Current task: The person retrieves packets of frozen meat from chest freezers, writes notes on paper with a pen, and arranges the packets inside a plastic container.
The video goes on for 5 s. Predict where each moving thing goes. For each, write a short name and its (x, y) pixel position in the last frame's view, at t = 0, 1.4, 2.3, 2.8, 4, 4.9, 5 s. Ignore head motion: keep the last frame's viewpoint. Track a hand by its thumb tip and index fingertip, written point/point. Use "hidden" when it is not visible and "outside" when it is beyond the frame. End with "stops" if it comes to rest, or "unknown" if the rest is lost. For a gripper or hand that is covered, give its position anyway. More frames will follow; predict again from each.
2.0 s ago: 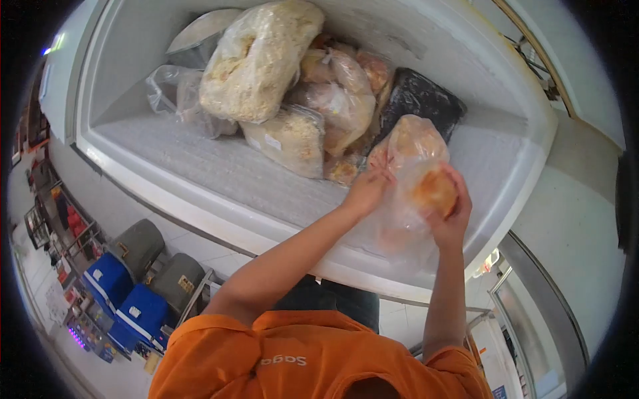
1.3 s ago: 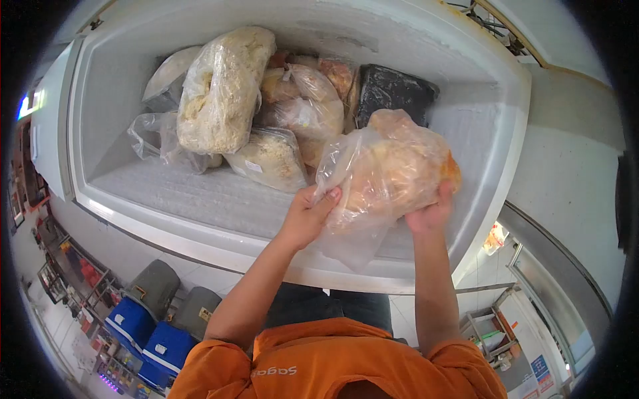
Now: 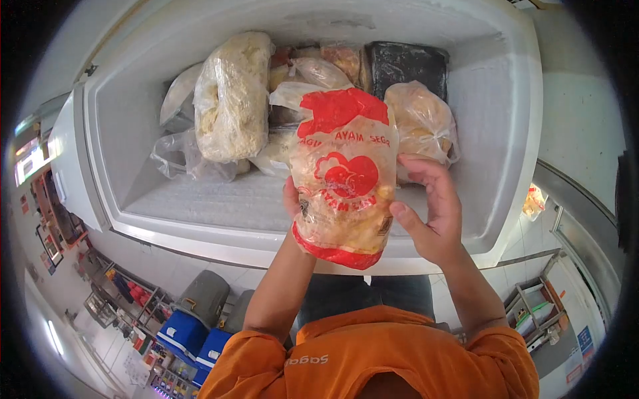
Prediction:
red-printed chicken packet: (344, 180) (285, 227) (291, 69) (321, 92) (321, 91) (367, 129) (360, 128)
clear plastic bag: (292, 100) (350, 141) (376, 58) stops
left hand: (286, 174)/(332, 145) (261, 233)/(277, 206) (278, 61)/(273, 59) (312, 84)/(303, 93) (307, 88)/(304, 92) (360, 128)/(340, 117) (362, 136)/(344, 126)
right hand: (394, 206)/(408, 167) (352, 178)/(343, 132) (422, 93)/(428, 82) (446, 144)/(448, 138) (437, 170)/(440, 170) (427, 159)/(429, 160) (432, 161)/(432, 161)

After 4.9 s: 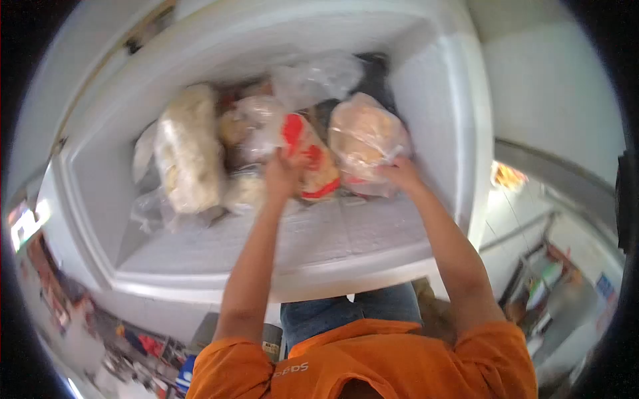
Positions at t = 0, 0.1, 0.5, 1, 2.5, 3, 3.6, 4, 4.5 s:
red-printed chicken packet: (310, 158) (303, 158) (306, 174) (306, 174) (306, 174) (306, 174) (306, 174) (307, 178) (289, 265)
large knotted bag of chicken packets: (367, 143) (368, 145) (348, 136) (368, 146) (377, 157) (366, 154) (367, 152) (359, 159) (375, 170)
left hand: (304, 158)/(284, 151) (309, 164)/(290, 158) (396, 146)/(391, 130) (385, 125)/(384, 119) (370, 115)/(367, 110) (377, 141)/(358, 117) (361, 152)/(339, 122) (311, 167)/(289, 172) (288, 284)/(282, 283)
right hand: (379, 169)/(382, 169) (387, 169)/(388, 169) (375, 182)/(376, 165) (383, 161)/(388, 159) (405, 165)/(406, 158) (390, 130)/(395, 131) (374, 121)/(378, 116) (395, 151)/(407, 139) (417, 157)/(426, 134)

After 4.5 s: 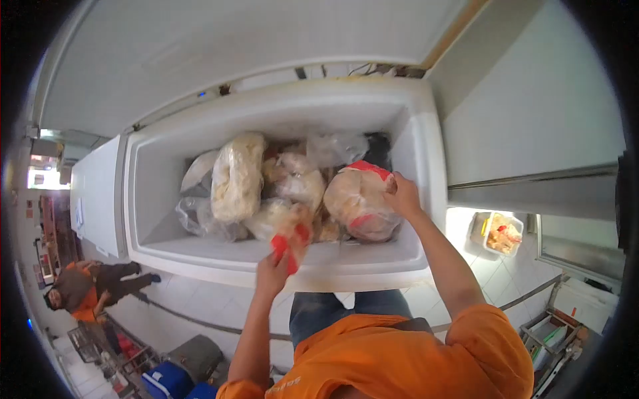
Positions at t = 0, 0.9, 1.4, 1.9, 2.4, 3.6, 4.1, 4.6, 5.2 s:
red-printed chicken packet: (292, 237) (379, 393) (502, 354) (547, 295) (530, 252) (502, 265) (504, 262) (524, 243) (530, 224)
large knotted bag of chicken packets: (359, 204) (384, 225) (384, 225) hidden hidden hidden hidden hidden hidden
red-printed chicken packet: (367, 180) (475, 325) (483, 337) (510, 305) (507, 276) (492, 276) (496, 273) (513, 259) (507, 237)
packet of pale pink chicken: hidden hidden hidden hidden (506, 225) (506, 225) (511, 226) (511, 237) (513, 235)
left hand: (287, 253)/(284, 256) (360, 395)/(356, 386) (494, 353)/(498, 341) (541, 310)/(541, 300) (532, 270)/(531, 254) (510, 276)/(510, 274) (514, 274)/(514, 273) (536, 257)/(535, 256) (530, 235)/(528, 233)
right hand: (384, 194)/(391, 180) (492, 371)/(498, 363) (514, 370)/(522, 363) (543, 312)/(545, 305) (539, 269)/(538, 262) (516, 229)/(515, 229) (521, 235)/(519, 235) (521, 251)/(522, 251) (517, 256)/(516, 254)

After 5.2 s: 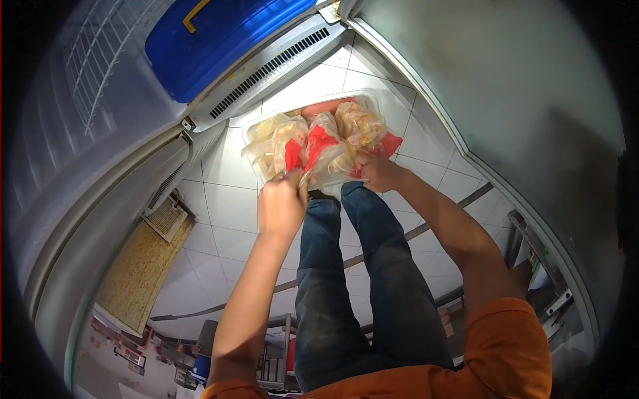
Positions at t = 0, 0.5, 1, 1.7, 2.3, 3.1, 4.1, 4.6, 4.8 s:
red-printed chicken packet: (288, 148) (281, 170) (285, 189) (350, 139) (353, 121) (346, 115) (336, 121) stops
red-printed chicken packet: (323, 150) (308, 115) stops
red-printed packet of yellowish chicken: (362, 128) (370, 144) (358, 153) (370, 161) (370, 154) (365, 132) stops
left hand: (310, 180)/(298, 176) (299, 209)/(280, 201) (294, 231)/(269, 198) (354, 173)/(349, 171) (362, 147)/(363, 125) (336, 169)/(330, 158) (332, 205)/(325, 191) (305, 166)/(292, 154) (303, 157)/(293, 148)
right hand: (369, 184)/(366, 181) (360, 182)/(358, 172) (357, 144)/(365, 137) (371, 198)/(371, 194) (365, 195)/(365, 190) (319, 132)/(320, 123) (321, 168)/(318, 154) (325, 151)/(324, 144) (321, 147)/(322, 139)

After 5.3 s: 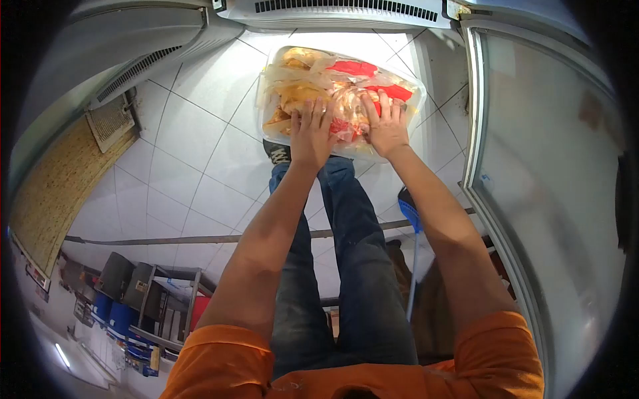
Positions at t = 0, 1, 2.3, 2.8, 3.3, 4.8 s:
red-printed chicken packet: (381, 97) (384, 100) (401, 140) (403, 143) (401, 99) (402, 97)
left hand: (334, 134)/(332, 103) (304, 111)/(303, 95) (395, 120)/(388, 117) (388, 111)/(385, 96) (382, 134)/(378, 134) (348, 150)/(348, 148)
right hand: (365, 125)/(366, 97) (354, 114)/(353, 96) (415, 134)/(423, 133) (402, 162)/(415, 128) (408, 111)/(415, 97) (361, 154)/(360, 128)

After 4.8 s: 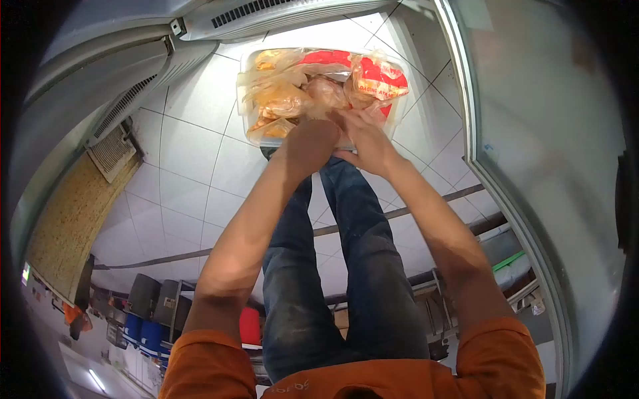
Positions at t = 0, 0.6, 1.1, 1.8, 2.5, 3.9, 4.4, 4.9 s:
packet of pale pink chicken: (326, 100) (336, 121) (322, 108) (334, 91) (328, 94) (333, 127) (337, 136) (323, 131)
left hand: (329, 141)/(331, 140) (324, 127)/(320, 125) (312, 105)/(314, 103) (365, 124)/(358, 94) (327, 115)/(318, 112) (285, 152)/(277, 160) (285, 141)/(282, 136) (279, 168)/(272, 157)
right hand: (344, 143)/(336, 118) (341, 122)/(342, 116) (323, 132)/(321, 104) (370, 123)/(389, 98) (354, 129)/(383, 99) (312, 101)/(315, 86) (314, 126)/(319, 105) (300, 131)/(312, 91)

